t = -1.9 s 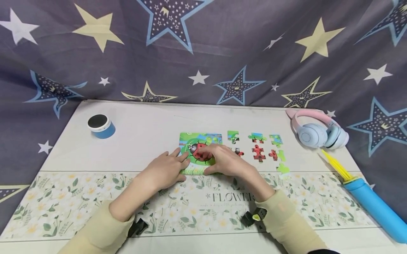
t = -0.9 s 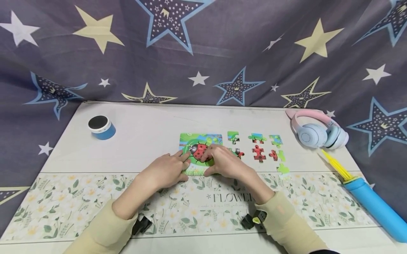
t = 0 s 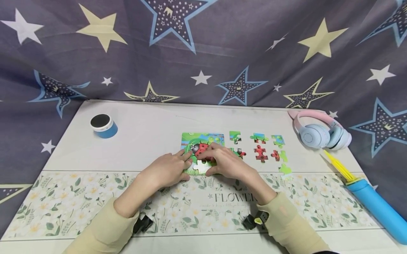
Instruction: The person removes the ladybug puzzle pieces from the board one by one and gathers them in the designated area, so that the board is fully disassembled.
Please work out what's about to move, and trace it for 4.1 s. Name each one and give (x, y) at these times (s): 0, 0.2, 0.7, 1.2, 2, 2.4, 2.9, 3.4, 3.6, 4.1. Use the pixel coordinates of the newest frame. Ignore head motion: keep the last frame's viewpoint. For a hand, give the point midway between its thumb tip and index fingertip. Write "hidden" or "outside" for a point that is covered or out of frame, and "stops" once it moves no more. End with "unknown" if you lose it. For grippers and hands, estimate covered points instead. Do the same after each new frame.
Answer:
green grass edge puzzle piece: (202, 167) (202, 167) (203, 168) (215, 165) (252, 169) (262, 169) stops
right hand: (197, 167) (197, 168) (200, 167) (210, 164) (248, 167) (257, 167) (261, 169) (259, 160) (254, 149) (234, 130)

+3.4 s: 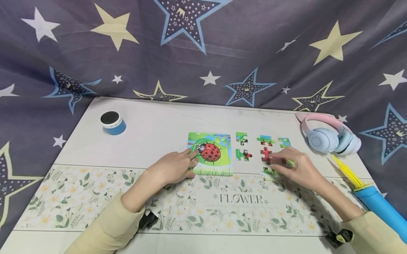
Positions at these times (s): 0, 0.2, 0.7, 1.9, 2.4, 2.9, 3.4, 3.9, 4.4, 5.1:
left hand: (193, 167) (193, 167) (193, 166) (189, 156) stops
right hand: (266, 162) (261, 151) (241, 131) (201, 144) (195, 154) (194, 159) stops

